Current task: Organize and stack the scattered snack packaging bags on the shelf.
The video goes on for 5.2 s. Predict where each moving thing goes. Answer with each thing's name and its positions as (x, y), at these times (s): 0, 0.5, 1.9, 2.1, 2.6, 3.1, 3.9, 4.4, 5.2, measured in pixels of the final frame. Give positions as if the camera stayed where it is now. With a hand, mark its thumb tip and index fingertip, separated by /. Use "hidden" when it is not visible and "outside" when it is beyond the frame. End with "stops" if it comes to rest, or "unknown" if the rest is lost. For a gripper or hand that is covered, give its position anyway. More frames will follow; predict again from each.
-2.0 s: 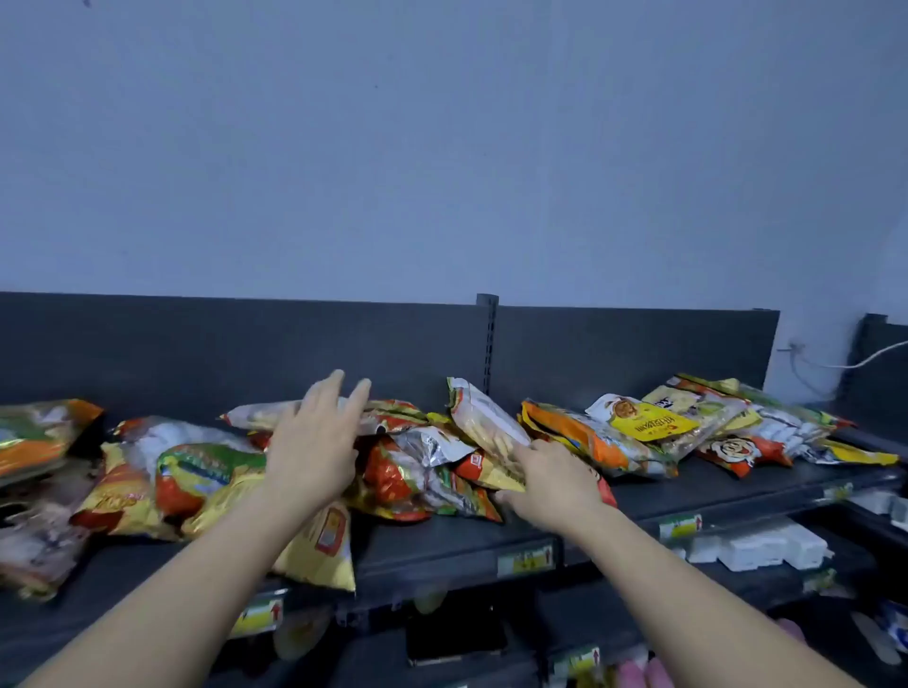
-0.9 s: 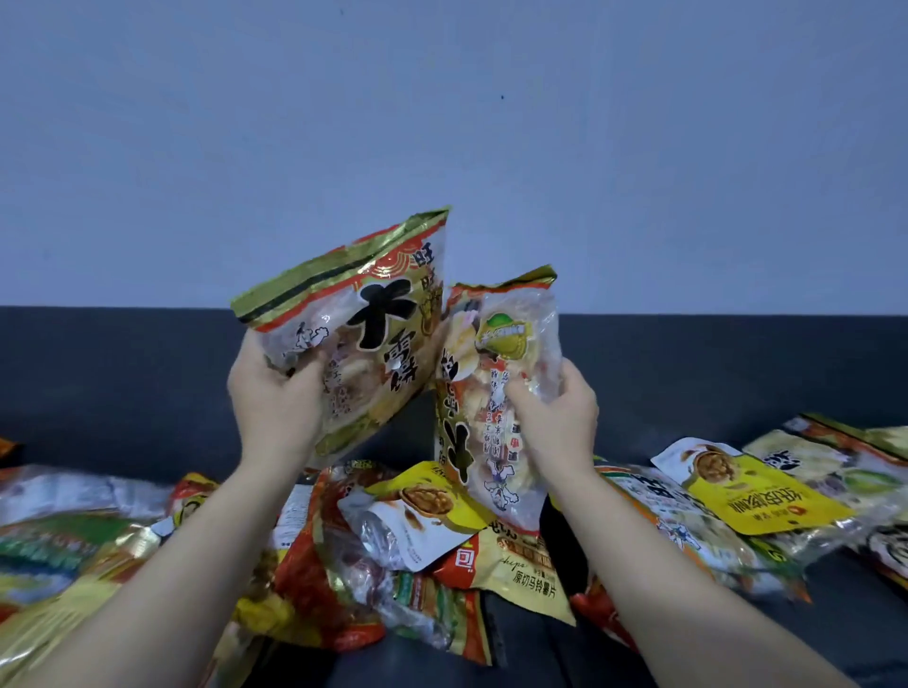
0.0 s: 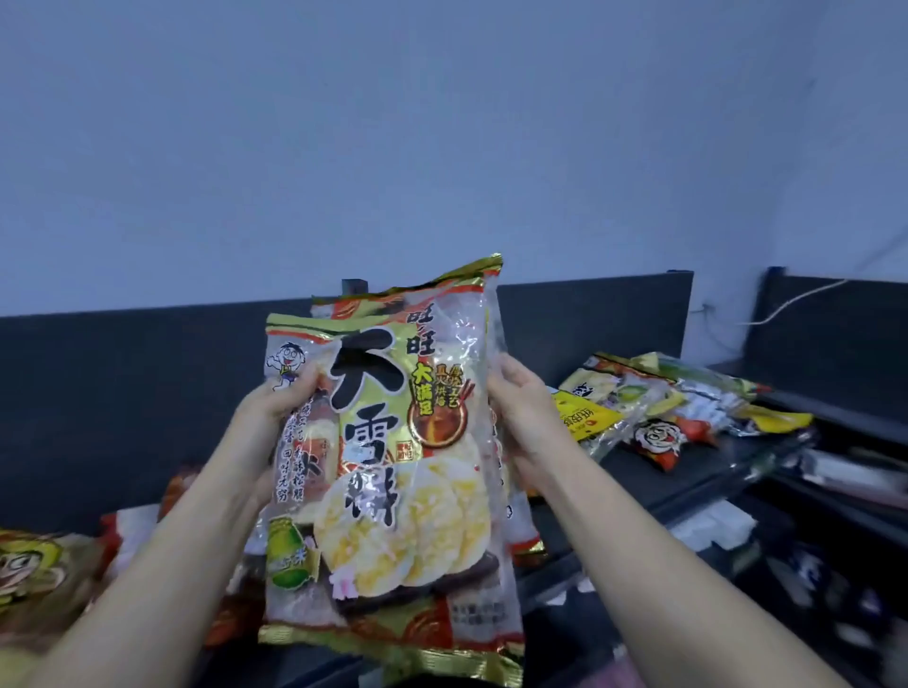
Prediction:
gold-edged snow rice cracker bag: (386, 475) (563, 416) (586, 388) (596, 384) (594, 408) stops
gold-edged snow rice cracker bag: (475, 383) (598, 372) (596, 443) (615, 450) stops
yellow potato chip bag: (656, 389) (656, 389) (656, 389) (656, 389) (655, 378) (672, 303) (630, 333) (632, 329) (608, 342)
red cartoon-boy snack bag: (667, 437) (667, 437) (667, 437) (667, 437) (667, 437) (667, 437) (671, 439) (674, 364) (676, 300)
left hand: (336, 365)/(336, 368) (513, 341)/(506, 349) (588, 352)/(577, 352) (644, 346)/(589, 359) (660, 358)/(591, 345) (661, 309)/(623, 325) (606, 338)/(599, 347) (603, 337)/(600, 345) (580, 357)/(570, 376)
right hand: (459, 367)/(453, 363) (610, 369)/(625, 336) (626, 344)/(614, 350) (647, 351)/(641, 355) (656, 392)/(654, 389) (673, 318)/(680, 315) (662, 415)/(671, 412) (685, 368)/(685, 374) (659, 325)/(676, 336)

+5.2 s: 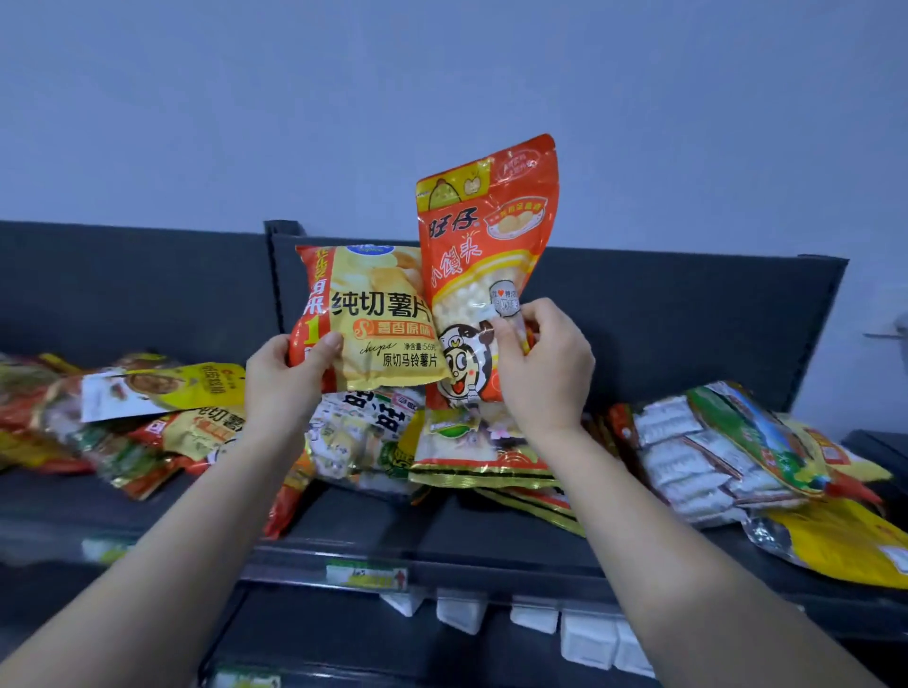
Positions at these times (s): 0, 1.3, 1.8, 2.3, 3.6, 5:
yellow potato chip bag: (372, 318) outside outside stops
red cartoon-boy snack bag: (482, 277) (13, 294) (55, 356) (69, 358) stops
yellow potato chip bag: (837, 454) (837, 454) (837, 454) (837, 454) (837, 454) (815, 453)
left hand: (334, 329)/(329, 350) outside outside (37, 378)/(55, 347) (617, 452)/(630, 421) (781, 454)/(772, 431)
right hand: (500, 316)/(517, 337) (46, 300)/(59, 311) (47, 357)/(97, 325) (125, 386)/(150, 357) (742, 528)/(765, 498) (871, 475)/(873, 470)

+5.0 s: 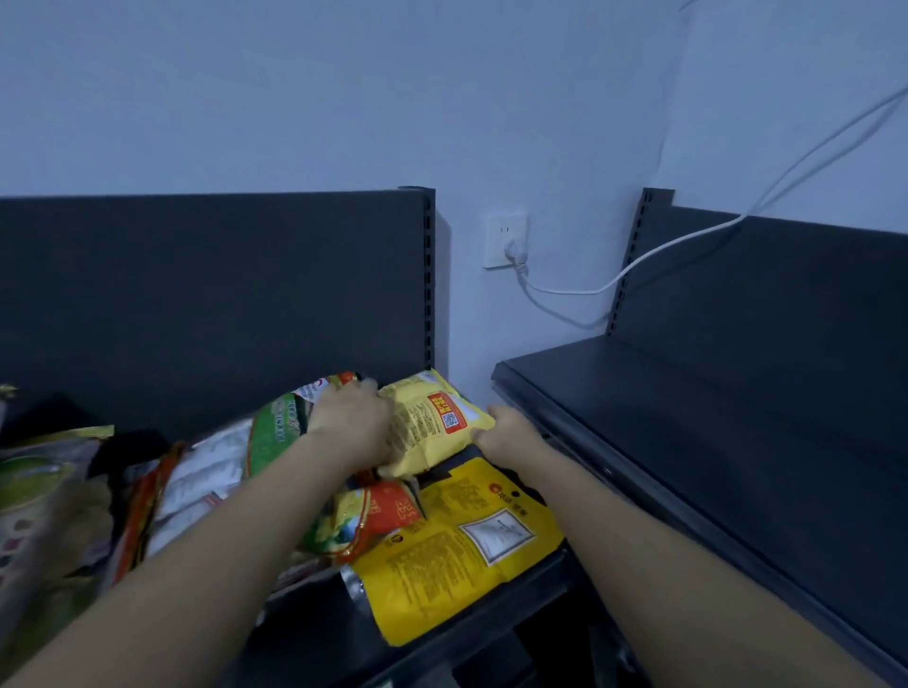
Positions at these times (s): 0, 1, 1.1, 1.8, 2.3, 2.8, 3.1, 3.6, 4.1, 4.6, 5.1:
yellow potato chip bag: (428, 421) (330, 234) (281, 219) outside hidden hidden hidden hidden hidden hidden hidden
yellow and white walnut pouch: (451, 546) (479, 347) (472, 320) outside hidden hidden hidden hidden outside stops
left hand: (389, 441)/(385, 411) (335, 280)/(305, 263) (298, 270)/(261, 249) outside unknown
right hand: (474, 431)/(482, 419) (474, 280)/(469, 280) (450, 259)/(441, 260) outside unknown

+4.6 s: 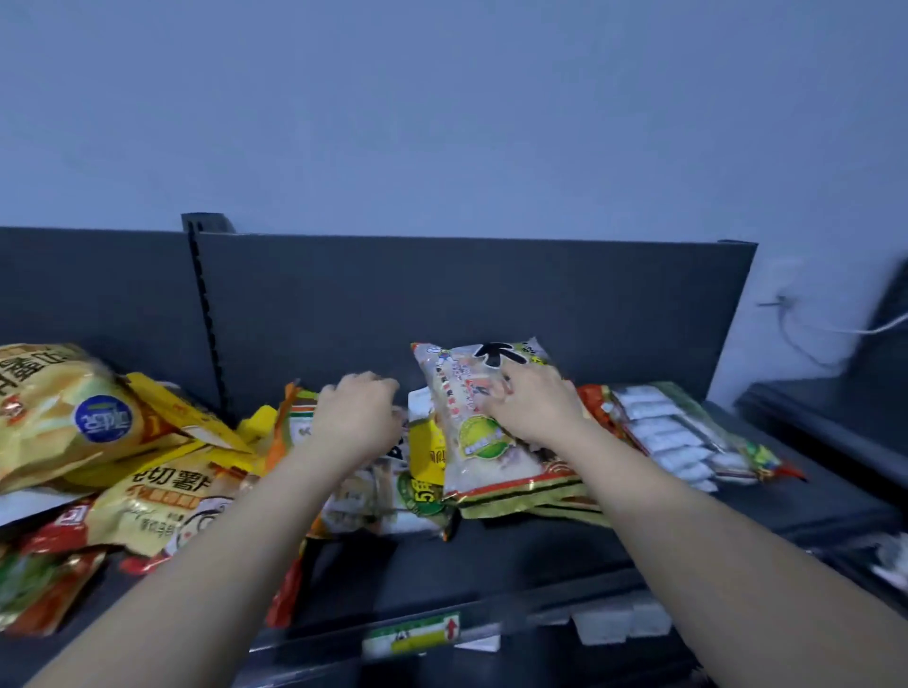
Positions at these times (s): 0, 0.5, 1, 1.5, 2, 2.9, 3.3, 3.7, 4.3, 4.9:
gold-edged snow rice cracker bag: (499, 418) (499, 418) (499, 418) (499, 418) (510, 385) (484, 405) stops
gold-edged snow rice cracker bag: (553, 508) (553, 508) (553, 508) (553, 508) (525, 437) (494, 470) (512, 485) stops
yellow and white walnut pouch: (424, 440) (424, 440) (421, 446) (424, 422) (458, 440) (478, 282) (532, 350) (462, 368) (133, 403) outside
red cartoon-boy snack bag: (213, 539) (213, 539) (213, 539) (213, 539) (213, 539) (213, 539) (213, 539) (213, 539) (213, 539) (216, 490)
left hand: (397, 404)/(392, 386) (396, 454)/(298, 404) (407, 412)/(401, 417) (422, 437)/(413, 439) (472, 484)/(444, 441) (407, 280)/(422, 300) (471, 359)/(493, 341) (370, 447)/(381, 379) (45, 432)/(38, 380) outside
right hand: (479, 397)/(496, 387) (499, 393)/(509, 378) (501, 383)/(507, 370) (536, 520)/(500, 387) (538, 453)/(523, 365) (500, 480)/(486, 391) (591, 308)/(521, 348) (472, 388)/(476, 360) (161, 520)/(175, 468) (156, 477)/(202, 466)

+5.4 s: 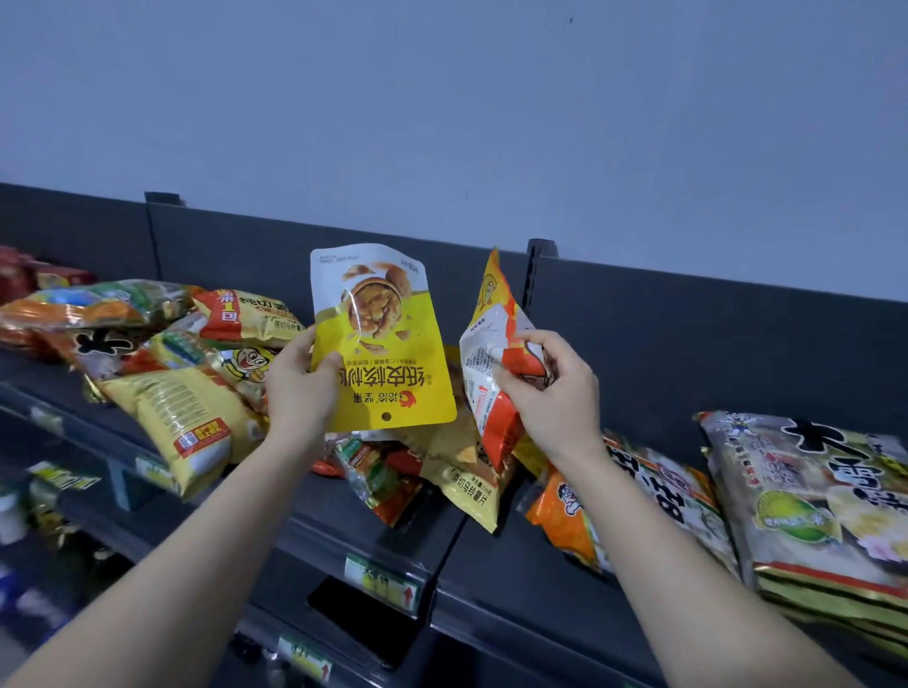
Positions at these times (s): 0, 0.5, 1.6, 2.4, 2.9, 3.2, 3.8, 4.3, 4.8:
yellow potato chip bag: (447, 433) (447, 433) (447, 433) (447, 433) (434, 506) (427, 475) (456, 385) (441, 375) (423, 377)
yellow and white walnut pouch: (379, 338) (286, 299) (152, 279) (186, 288) stops
red cartoon-boy snack bag: (497, 362) (361, 282) (229, 285) (272, 286) stops
yellow and white nut pouch: (531, 454) (531, 454) (531, 454) (531, 454) (531, 454) (531, 454) (512, 442) (513, 441) (551, 400)
left hand: (333, 352)/(332, 319) (234, 308)/(232, 285) (161, 268)/(150, 262) (320, 307)/(330, 290) (404, 445)/(373, 430) (398, 404)/(371, 414) (396, 325)/(400, 345) (461, 371)/(461, 369) (506, 398)/(500, 376)
right hand: (492, 368)/(507, 345) (354, 325)/(353, 288) (262, 292)/(263, 241) (375, 343)/(388, 328) (452, 455)/(463, 447) (468, 488)/(482, 466) (535, 482)/(544, 461) (549, 462)/(542, 464) (568, 372)/(574, 397)

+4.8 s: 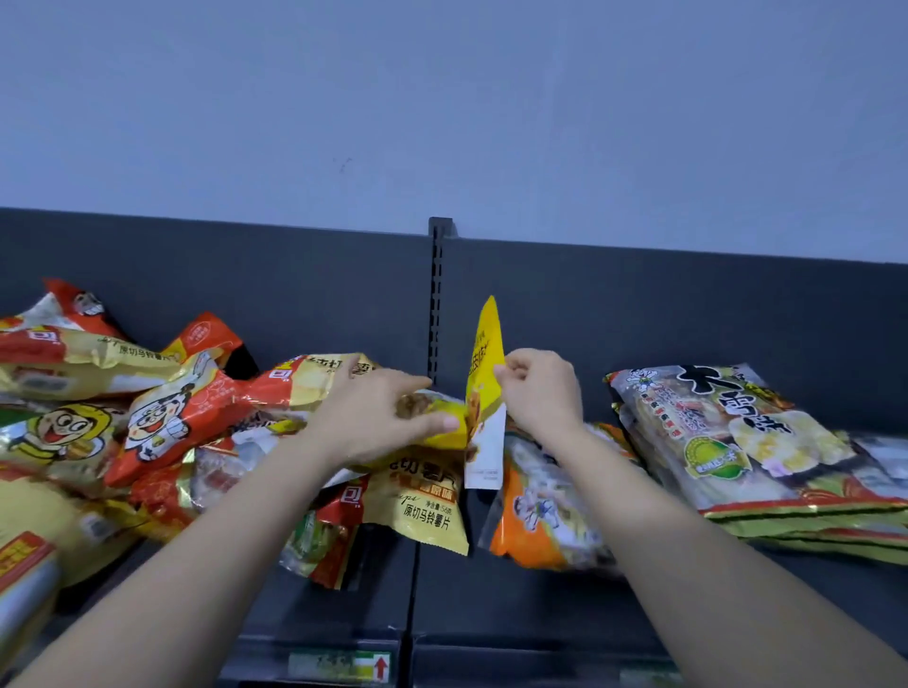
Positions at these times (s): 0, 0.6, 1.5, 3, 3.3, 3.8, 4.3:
gold-edged snow rice cracker bag: (741, 437) (741, 437) (741, 437) (741, 437) (741, 437) (703, 440) (690, 434)
gold-edged snow rice cracker bag: (787, 528) (787, 528) (787, 528) (787, 528) (787, 528) (770, 537) (774, 532)
gold-edged snow rice cracker bag: hidden hidden hidden (884, 537) (884, 537) (853, 549) (823, 560)
yellow and white walnut pouch: (430, 416) (421, 424) (132, 325) (208, 368) hidden hidden hidden
yellow and white nut pouch: (485, 394) (491, 418) (171, 276) (242, 367) hidden hidden hidden
orange and white senbei cracker bag: (560, 504) (560, 504) (560, 504) (560, 504) (586, 508) (579, 471) (603, 353)
left hand: (454, 411)/(428, 380) (394, 450)/(395, 460) (67, 278)/(94, 290) (528, 433)/(528, 415) (638, 514)/(610, 463) (601, 462)/(598, 453) (585, 351)/(587, 360)
right hand: (501, 364)/(514, 390) (503, 418)/(509, 423) (260, 309)/(223, 287) (659, 490)/(660, 456) (773, 540)/(765, 478) (769, 461)/(755, 438) (808, 448)/(809, 466)

